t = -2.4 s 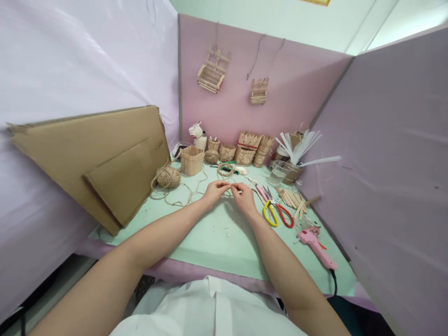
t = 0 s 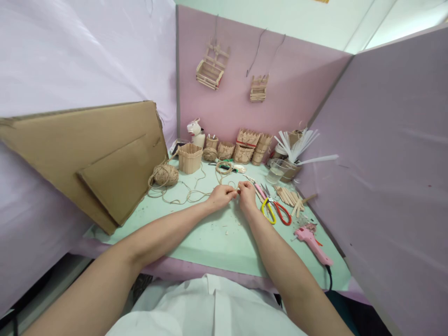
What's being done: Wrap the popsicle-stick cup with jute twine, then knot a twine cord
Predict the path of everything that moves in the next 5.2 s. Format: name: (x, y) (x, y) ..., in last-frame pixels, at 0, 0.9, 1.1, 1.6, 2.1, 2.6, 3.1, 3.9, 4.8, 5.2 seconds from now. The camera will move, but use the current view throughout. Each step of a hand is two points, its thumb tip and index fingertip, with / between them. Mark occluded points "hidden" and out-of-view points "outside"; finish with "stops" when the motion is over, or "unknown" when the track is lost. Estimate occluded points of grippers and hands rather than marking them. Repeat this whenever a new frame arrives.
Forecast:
jute twine cord: (237, 191) (234, 191) (234, 191) (236, 191) (236, 190) (228, 187) (227, 188) (232, 182) (239, 182) (235, 183)
left hand: (235, 192)/(234, 199) (237, 192)/(235, 197) (237, 191)/(236, 197) (235, 192)/(236, 196) (234, 189)/(236, 193) (227, 185)/(230, 188) (226, 188)/(228, 192) (231, 183)/(231, 188) (230, 179)/(235, 187) (236, 187)/(234, 191)
right hand: (239, 181)/(240, 186) (235, 180)/(232, 189) (233, 184)/(234, 186) (237, 180)/(238, 185) (239, 180)/(237, 188) (231, 186)/(229, 184) (229, 188)/(228, 189) (233, 178)/(233, 183) (242, 175)/(243, 178) (238, 179)/(238, 182)

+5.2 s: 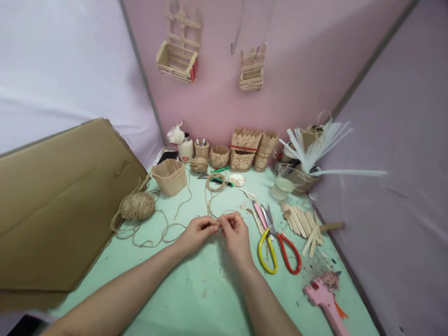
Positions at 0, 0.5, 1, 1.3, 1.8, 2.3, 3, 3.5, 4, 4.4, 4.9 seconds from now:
jute twine cord: (219, 222) (217, 226) (214, 226) (216, 227) (214, 225) (215, 226) (215, 224) (215, 227) (209, 229) (211, 226) (213, 228)
left hand: (220, 228)/(219, 231) (216, 230)/(215, 233) (212, 224)/(215, 224) (218, 228)/(217, 227) (215, 224)/(215, 222) (216, 225)/(215, 224) (215, 225)/(215, 222) (216, 226)/(215, 225) (210, 225)/(208, 225) (212, 228)/(212, 226) (206, 226)/(209, 226)
right hand: (222, 218)/(223, 220) (218, 218)/(220, 220) (221, 220)/(222, 220) (218, 221)/(220, 221) (217, 222)/(217, 223) (217, 224)/(216, 225) (218, 224)/(216, 223) (218, 225)/(217, 227) (211, 230)/(211, 229) (213, 226)/(213, 227) (214, 220)/(219, 226)

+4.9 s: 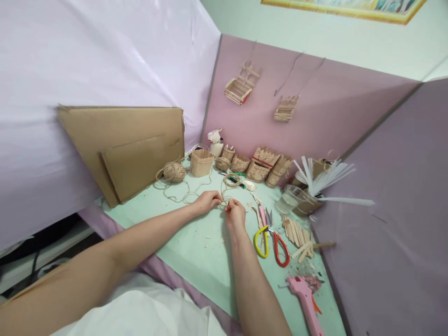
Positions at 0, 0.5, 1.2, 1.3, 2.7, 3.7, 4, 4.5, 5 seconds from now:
left hand: (218, 201)/(220, 202) (228, 200)/(227, 201) (221, 193)/(220, 192) (221, 194)/(221, 192) (223, 201)/(223, 201) (223, 204)/(225, 203) (226, 207)/(228, 206) (225, 202)/(222, 207) (223, 200)/(223, 204)
right hand: (228, 197)/(230, 203) (236, 195)/(235, 198) (219, 210)/(221, 213) (228, 200)/(230, 203) (232, 200)/(231, 205) (228, 199)/(226, 202) (229, 199)/(229, 203) (226, 199)/(225, 202) (225, 198)/(224, 200)

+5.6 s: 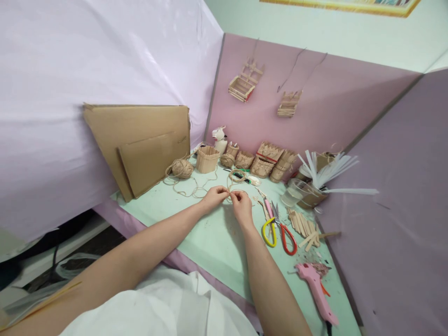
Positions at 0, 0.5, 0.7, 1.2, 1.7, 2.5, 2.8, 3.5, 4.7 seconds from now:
right hand: (232, 193)/(230, 195) (234, 192)/(234, 194) (234, 193)/(232, 193) (233, 193)/(231, 196) (232, 194)/(231, 197) (235, 193)/(234, 196) (243, 192)/(243, 195) (240, 189)/(239, 192) (236, 191)/(234, 195)

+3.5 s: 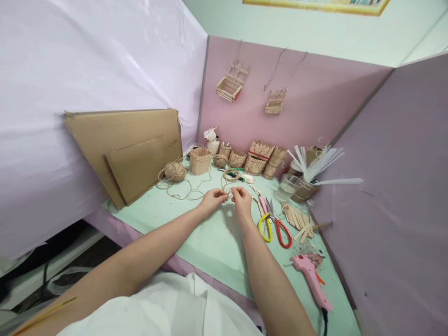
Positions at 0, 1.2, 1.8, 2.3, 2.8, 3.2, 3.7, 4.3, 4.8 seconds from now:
right hand: (233, 188)/(232, 191) (229, 190)/(228, 195) (236, 189)/(232, 195) (226, 194)/(222, 192) (228, 191)/(226, 194) stops

